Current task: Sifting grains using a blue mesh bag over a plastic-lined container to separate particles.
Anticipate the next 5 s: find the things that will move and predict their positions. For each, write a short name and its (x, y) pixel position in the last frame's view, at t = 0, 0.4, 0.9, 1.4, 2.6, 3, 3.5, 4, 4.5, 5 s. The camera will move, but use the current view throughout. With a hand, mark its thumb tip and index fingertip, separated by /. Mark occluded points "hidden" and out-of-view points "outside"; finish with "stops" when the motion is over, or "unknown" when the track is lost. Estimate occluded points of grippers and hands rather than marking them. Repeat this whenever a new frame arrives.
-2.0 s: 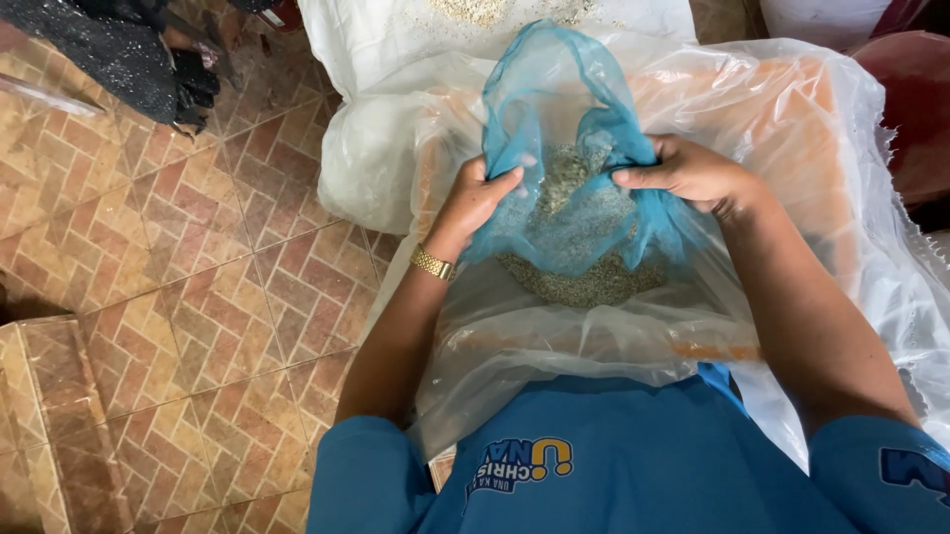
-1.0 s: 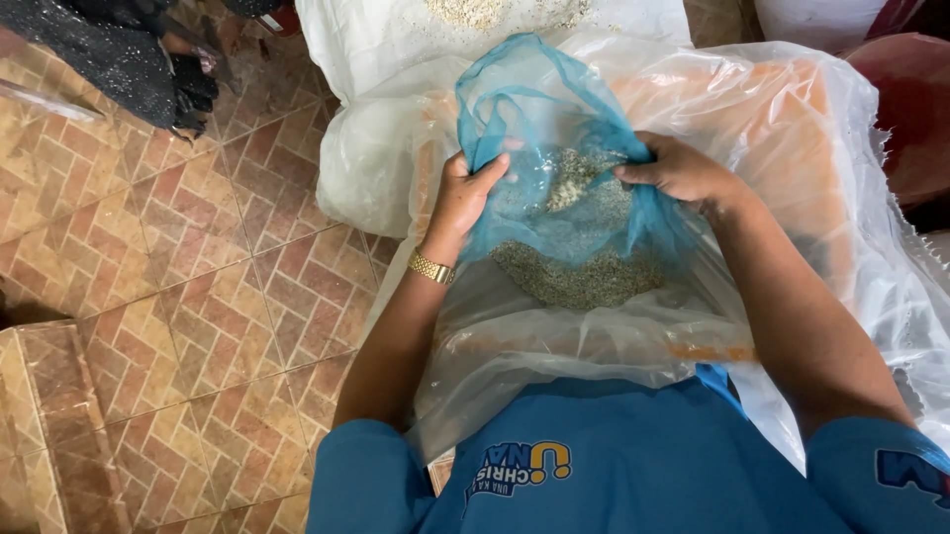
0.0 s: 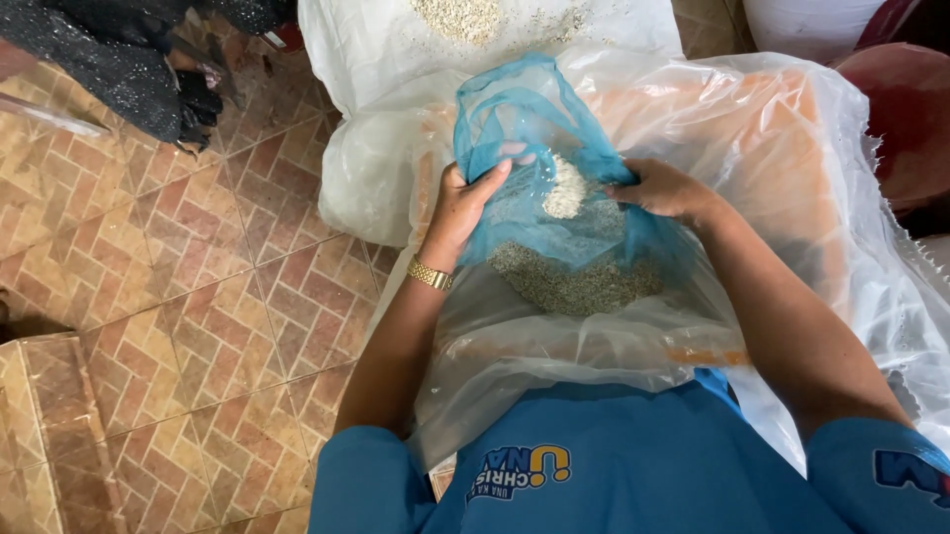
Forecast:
blue mesh bag: (549, 169) (555, 161) (579, 153) (546, 171) (551, 167) (544, 174) (562, 167) (572, 163) (545, 181) (578, 179)
left hand: (526, 161)/(525, 156) (532, 169)/(528, 174) (521, 175)/(511, 185) (533, 157)/(520, 170) (519, 157)/(512, 163) (514, 160)/(512, 163) (519, 168)/(514, 177) (505, 184)/(498, 198) (522, 178)/(516, 185) (509, 197)/(493, 207)
right hand: (604, 193)/(609, 192) (608, 174)/(607, 169) (636, 157)/(629, 126) (600, 199)/(602, 190) (607, 186)/(611, 180) (597, 198)/(605, 192) (606, 182)/(600, 170) (610, 175)/(604, 164) (592, 204)/(603, 204) (618, 184)/(610, 177)

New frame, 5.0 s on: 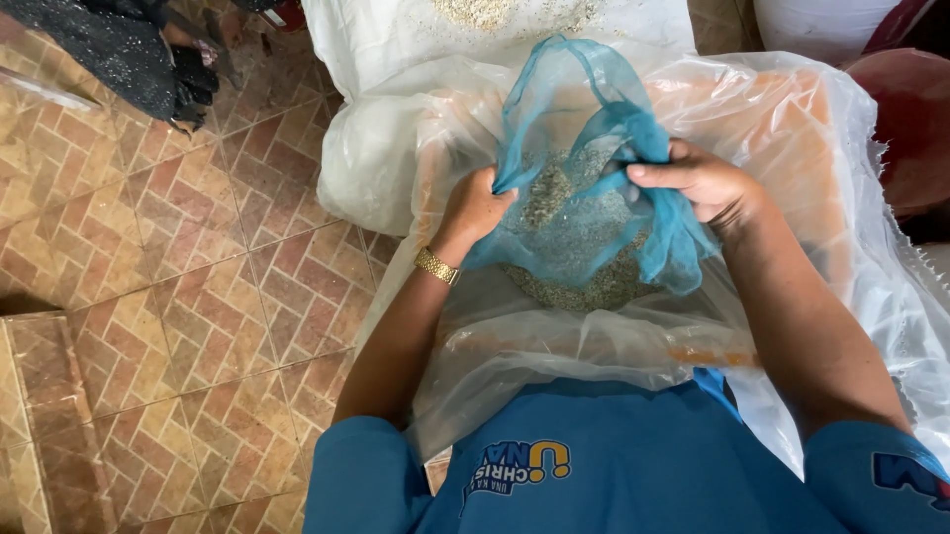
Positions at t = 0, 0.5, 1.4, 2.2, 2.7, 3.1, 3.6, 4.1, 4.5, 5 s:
blue mesh bag: (588, 172) (579, 172) (596, 164) (597, 170) (582, 183) (586, 172) (598, 161) (570, 151) (546, 181) (575, 177)
left hand: (516, 189)/(500, 198) (540, 187)/(522, 199) (526, 190)/(507, 200) (504, 179)/(510, 187) (511, 173)/(517, 191) (499, 172)/(514, 182) (503, 194)/(503, 169) (499, 159)/(495, 163) (499, 159)/(494, 152) (518, 190)/(503, 182)
right hand: (629, 179)/(621, 171) (611, 171)/(612, 168) (639, 169)/(632, 167) (636, 181)/(623, 157) (600, 196)/(606, 197) (606, 186)/(597, 179) (644, 179)/(634, 161) (641, 167)/(650, 156) (602, 206)/(610, 187) (624, 187)/(636, 177)

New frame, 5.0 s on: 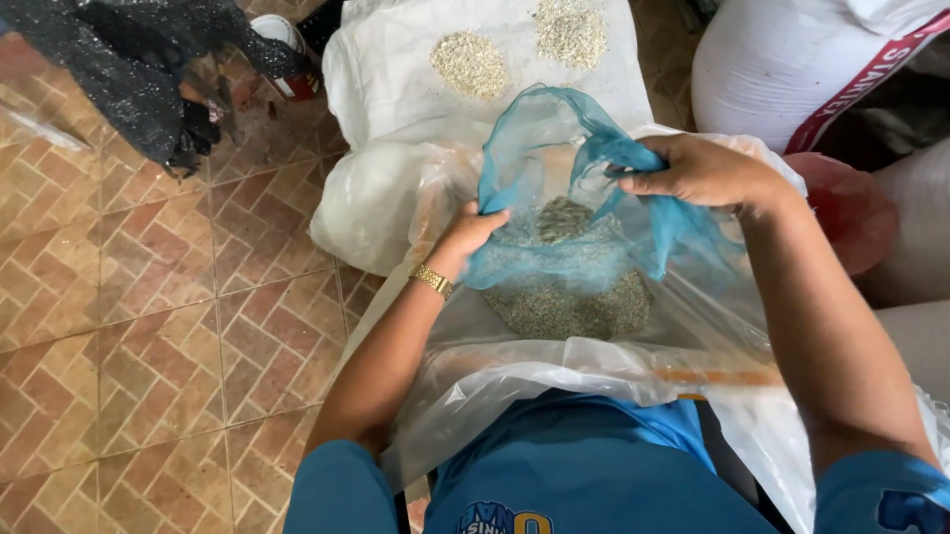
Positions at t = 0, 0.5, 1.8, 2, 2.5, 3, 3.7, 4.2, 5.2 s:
blue mesh bag: (572, 196) (571, 183) (585, 181) (570, 188) (568, 194) (585, 194) (580, 210) (565, 201) (587, 203)
left hand: (517, 212)/(502, 209) (518, 203)/(512, 203) (528, 198)/(522, 195) (535, 190)/(530, 185) (544, 184)/(537, 184) (543, 203)/(542, 198) (534, 215)/(528, 220) (547, 203)/(545, 191) (499, 225)/(501, 211)
right hand: (620, 190)/(628, 187) (635, 175)/(634, 161) (652, 183)/(644, 162) (627, 205)/(618, 188) (616, 221)/(610, 215) (643, 196)/(631, 173) (630, 224)/(612, 199) (606, 228)/(595, 217) (648, 211)/(636, 184)

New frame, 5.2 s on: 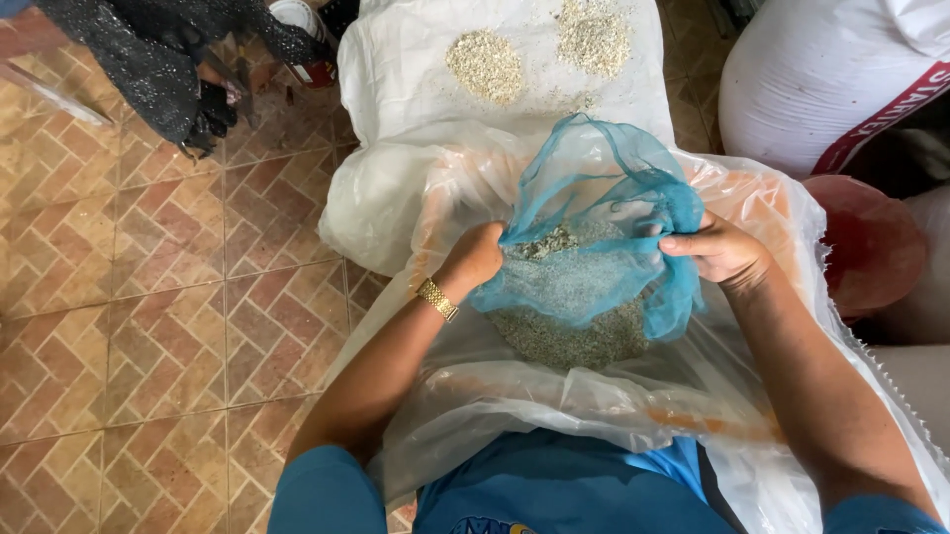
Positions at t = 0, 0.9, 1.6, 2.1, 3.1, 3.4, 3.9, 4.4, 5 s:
blue mesh bag: (594, 228) (565, 229) (589, 243) (571, 242) (592, 241) (575, 238) (575, 244) (588, 236) (573, 248)
left hand: (500, 244)/(505, 229) (519, 220)/(514, 234) (531, 246)/(517, 271) (549, 228)/(536, 263) (531, 251)/(524, 267) (538, 235)/(534, 253) (541, 242)/(542, 255) (528, 247)/(528, 257) (530, 243)/(530, 251)
right hand: (657, 243)/(646, 213) (611, 261)/(620, 263) (651, 259)/(634, 229) (612, 262)/(606, 250) (654, 256)/(640, 226) (616, 265)/(611, 255) (612, 263)/(608, 251) (631, 254)/(621, 234) (608, 273)/(602, 269)

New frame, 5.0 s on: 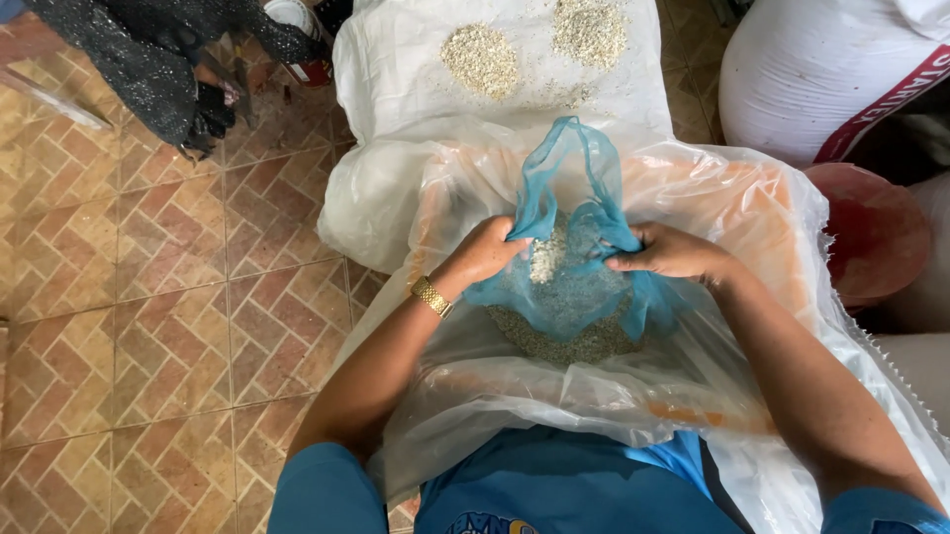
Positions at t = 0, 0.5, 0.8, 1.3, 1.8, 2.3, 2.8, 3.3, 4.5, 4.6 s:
blue mesh bag: (570, 243) (584, 230) (582, 227) (580, 230) (570, 233) (586, 227) (583, 231) stops
left hand: (526, 239)/(528, 247) (531, 240)/(517, 253) (531, 234)/(517, 244) (521, 242)/(521, 238) (543, 228)/(551, 215) (529, 240)/(513, 251) (527, 240)/(515, 250) (526, 241)/(519, 248) (530, 238)/(510, 248) (530, 237)/(509, 246)
right hand: (605, 267)/(599, 264) (619, 246)/(614, 233) (617, 248)/(607, 235) (607, 253)/(602, 243) (609, 261)/(609, 259) (630, 244)/(624, 224) (621, 245)/(616, 229) (614, 251)/(611, 241) stops

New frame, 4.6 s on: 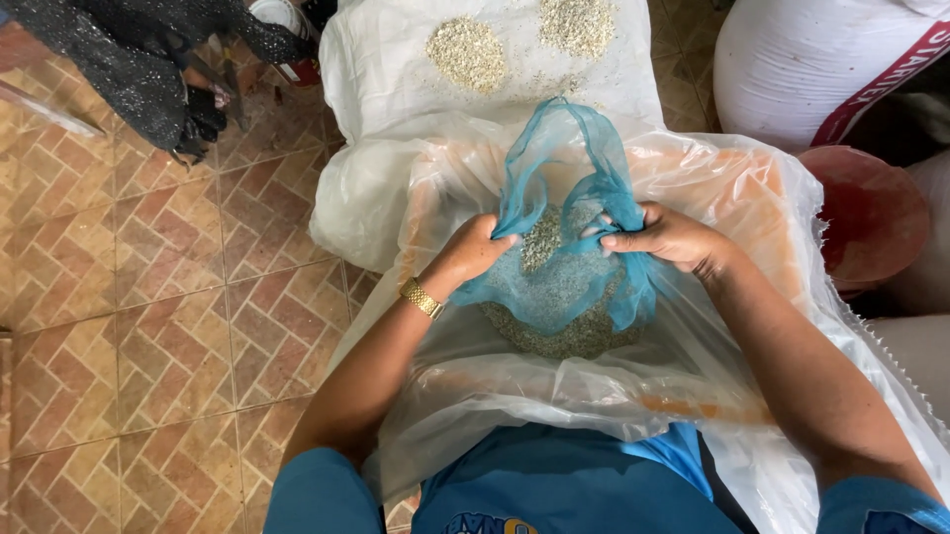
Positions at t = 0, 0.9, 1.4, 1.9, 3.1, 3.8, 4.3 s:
left hand: (516, 235)/(496, 244) (518, 239)/(498, 249) (518, 239)/(497, 249) (521, 238)/(499, 248) (511, 231)/(511, 233) (538, 213)/(538, 206) (523, 227)/(522, 223)
right hand: (595, 246)/(591, 237) (592, 253)/(590, 247) (590, 253)/(588, 248) (598, 247)/(596, 243) (608, 223)/(605, 209) (595, 245)/(592, 232) (605, 239)/(599, 225)

